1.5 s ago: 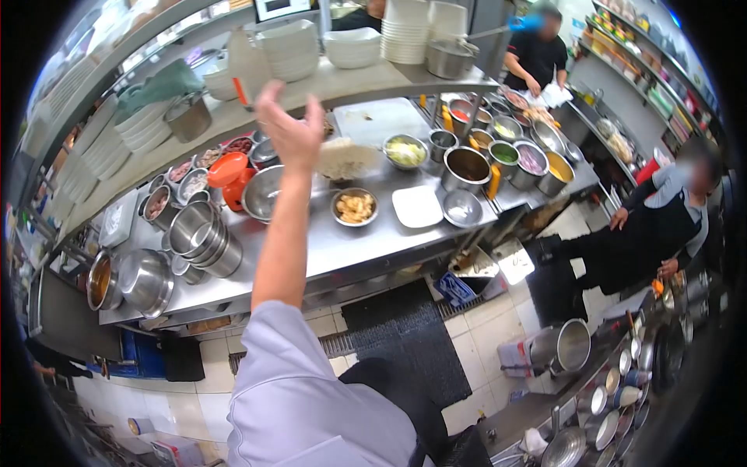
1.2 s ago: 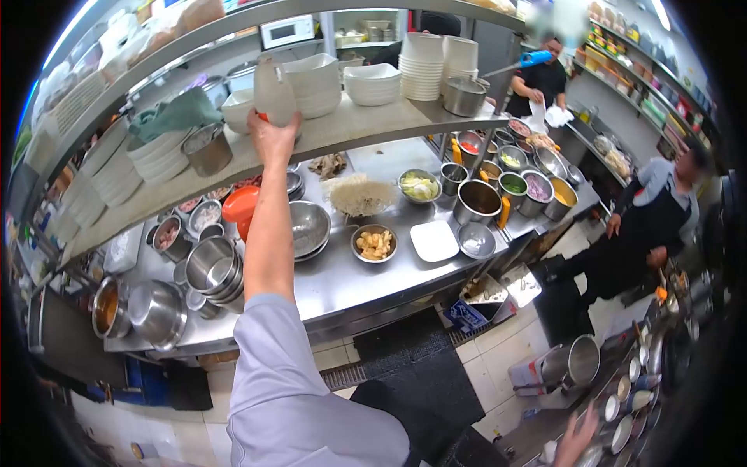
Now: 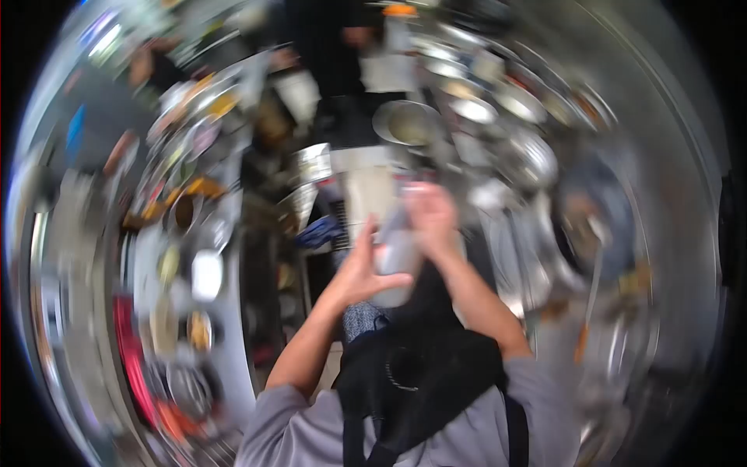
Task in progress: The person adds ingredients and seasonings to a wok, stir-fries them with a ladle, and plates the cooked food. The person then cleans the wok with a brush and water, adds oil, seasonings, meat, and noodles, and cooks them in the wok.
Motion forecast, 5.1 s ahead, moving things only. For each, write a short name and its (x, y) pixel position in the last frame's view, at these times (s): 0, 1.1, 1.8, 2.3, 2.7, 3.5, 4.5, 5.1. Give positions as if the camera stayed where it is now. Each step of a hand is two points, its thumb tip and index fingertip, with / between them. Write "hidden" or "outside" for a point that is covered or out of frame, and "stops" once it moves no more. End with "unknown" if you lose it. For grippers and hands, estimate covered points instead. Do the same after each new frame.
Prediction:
translucent squeeze bottle with orange label: (397, 255) (583, 199) (590, 190) (588, 188) (578, 185) (41, 298) (82, 293) hidden
long steel ladle with wooden handle: (595, 280) (630, 271) (639, 271) (640, 271) (638, 262) (589, 234) (602, 238) (627, 219)
left hand: (405, 275)/(371, 215) (594, 197)/(604, 190) (601, 185)/(612, 181) (602, 184)/(612, 181) (593, 188)/(605, 175) (65, 297)/(55, 334) (337, 173)/(327, 161) (521, 121)/(520, 112)
right hand: (426, 187)/(428, 178) (599, 312)/(598, 301) (607, 312)/(603, 302) (609, 309)/(603, 301) (610, 303)/(604, 294) (567, 273)/(567, 280) (597, 303)/(604, 280) (597, 255)/(612, 257)

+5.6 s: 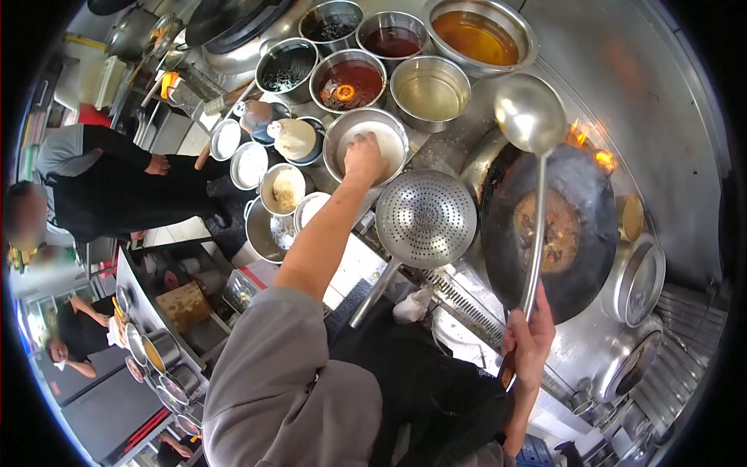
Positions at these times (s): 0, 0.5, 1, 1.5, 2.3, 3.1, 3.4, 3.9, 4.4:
long steel ladle with wooden handle: (539, 222) (499, 222) (492, 272) (494, 271) (542, 289) (543, 312) (572, 316) (570, 327) hidden
left hand: (383, 158)/(369, 135) (380, 152)/(376, 139) (459, 132)/(454, 124) (447, 127)/(443, 123) (374, 148)/(371, 139) (354, 156)/(366, 142) (305, 245)/(308, 229) (289, 367)/(286, 359) (298, 421)/(299, 420)
right hand: (517, 310)/(536, 278) (497, 310)/(507, 270) (492, 330)/(495, 288) (497, 334)/(492, 292) (533, 361)/(536, 328) (535, 367)/(539, 336) (552, 355)/(569, 335) (552, 337)/(556, 322) (520, 359)/(527, 341)

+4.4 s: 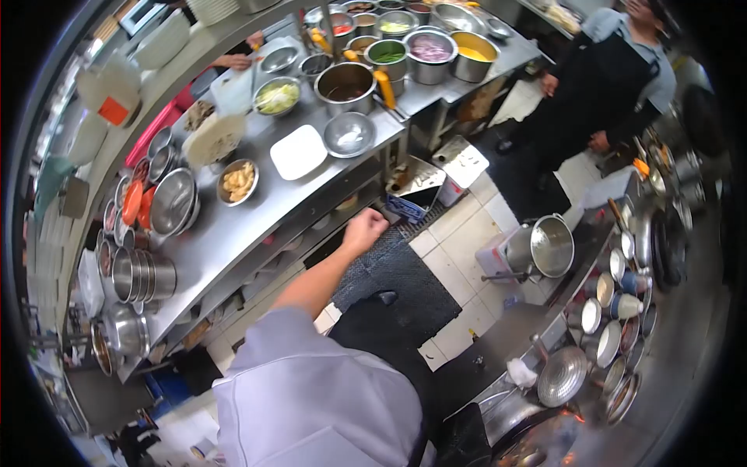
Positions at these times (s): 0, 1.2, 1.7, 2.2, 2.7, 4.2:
small steel bowl for fried pieces: (238, 182) (513, 338) (551, 422) (550, 424) outside (202, 259)
left hand: (376, 220)/(374, 219) (487, 328)/(499, 311) (533, 394)/(545, 385) (528, 393)/(541, 385) (549, 435)/(554, 432) unknown
right hand: (500, 459)/(507, 458) outside outside outside outside unknown

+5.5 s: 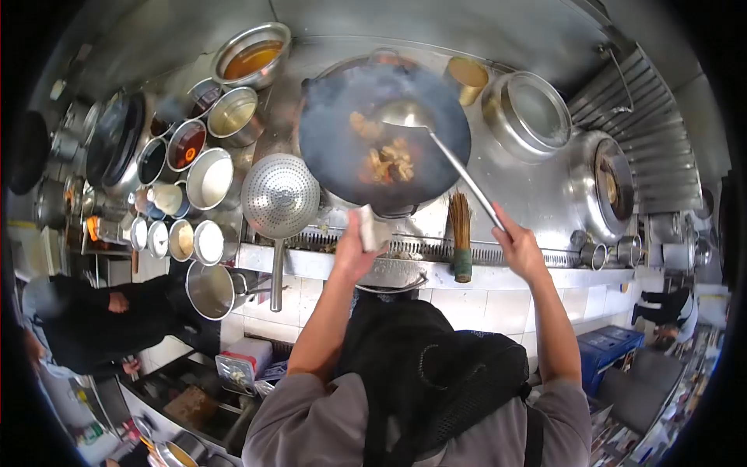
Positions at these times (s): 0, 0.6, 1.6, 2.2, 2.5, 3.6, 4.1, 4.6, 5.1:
long steel ladle with wooden handle: (458, 167) (471, 251) (458, 178) (281, 57) (275, 56) (464, 228) (448, 211) (442, 197) (501, 142)
large black wok: (385, 137) (399, 180) (384, 142) (375, 124) (380, 125) (395, 186) (386, 174) (382, 166) (380, 157)
white cloth: (372, 230) (403, 266) (400, 215) (387, 206) (392, 207) (407, 255) (404, 260) (392, 274) (386, 258)
left hand: (355, 210)/(374, 210) (399, 243)/(398, 240) (394, 200)/(394, 200) (397, 198)/(381, 199) (398, 197)/(382, 196) (402, 238)/(404, 238) (397, 245)/(397, 243) (391, 254)/(386, 246) (386, 232)/(387, 233)
right hand: (495, 230)/(494, 203) (526, 280)/(516, 256) (512, 257)/(511, 225) (313, 80)/(308, 64) (303, 70)/(296, 56) (524, 271)/(514, 247) (506, 253)/(494, 227) (489, 247)/(485, 223) (505, 259)/(520, 227)

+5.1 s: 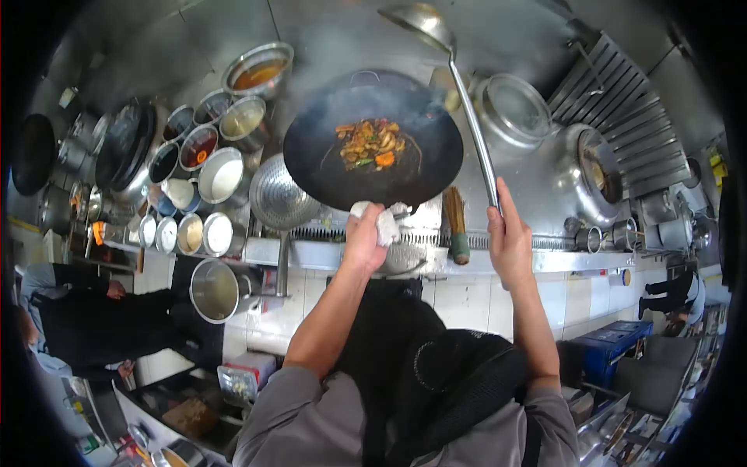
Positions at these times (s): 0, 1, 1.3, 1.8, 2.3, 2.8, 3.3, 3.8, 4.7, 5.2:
long steel ladle with wooden handle: (469, 111) (420, 193) (421, 198) (424, 167) (449, 198) (437, 165) (430, 203) (427, 188) (444, 212) (446, 176)
large black wok: (373, 142) (370, 161) (366, 137) (377, 149) (383, 162) (375, 146) (377, 159) (393, 142) (382, 154) (395, 135)
white cloth: (383, 222) (358, 232) (344, 242) (354, 243) (377, 242) (352, 245) (362, 242) (351, 238) (370, 233) (355, 232)
left hand: (382, 203)/(383, 203) (361, 211)/(362, 210) (345, 230)/(328, 207) (357, 229)/(350, 216) (379, 221)/(377, 219) (355, 241)/(335, 219) (365, 226)/(365, 224) (358, 238)/(335, 214) (370, 218)/(367, 213) (360, 228)/(343, 208)
right hand: (490, 212)/(498, 181) (448, 237)/(438, 223) (452, 219)/(462, 220) (456, 221)/(444, 196) (492, 233)/(475, 220) (484, 199)/(460, 186) (470, 252)/(454, 225) (483, 230)/(457, 213) (474, 266)/(465, 236) (497, 237)/(475, 204)

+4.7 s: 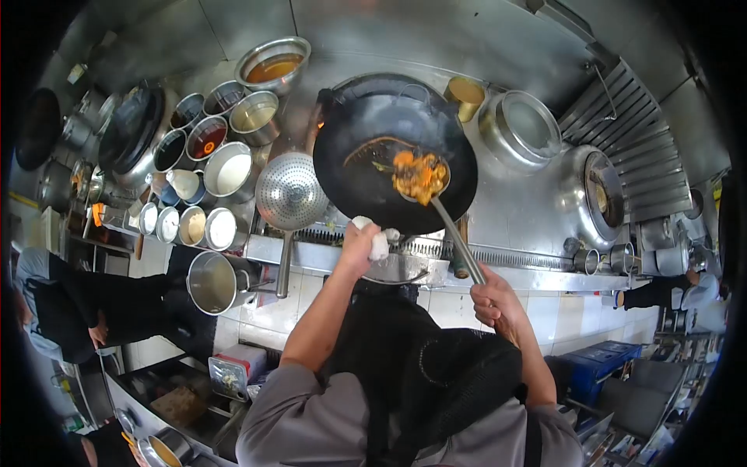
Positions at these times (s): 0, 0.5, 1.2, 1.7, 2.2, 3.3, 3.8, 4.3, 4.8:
long steel ladle with wooden handle: (453, 230) (460, 198) (456, 209) (457, 199) (456, 176) (448, 155) (443, 235) (468, 172) (448, 197)
large black wok: (394, 163) (409, 146) (392, 149) (395, 142) (399, 157) (388, 150) (385, 138) (398, 145) (388, 156)
white cloth: (376, 242) (360, 239) (379, 220) (357, 237) (371, 240) (357, 240) (370, 235) (358, 241) (363, 232)
left hand: (378, 227)/(375, 221) (366, 236)/(350, 214) (382, 202)/(382, 203) (359, 232)/(341, 208) (372, 225)/(368, 216) (357, 230)/(341, 210) (368, 224)/(352, 208) (361, 233)/(345, 209) (366, 217)/(367, 214)
right hand: (477, 285)/(470, 255) (504, 263)/(485, 227) (487, 264)/(474, 235) (495, 229)/(477, 216) (484, 224)/(473, 199) (488, 234)/(472, 196) (472, 277)/(460, 251) (509, 251)/(494, 211) (478, 268)/(470, 232)

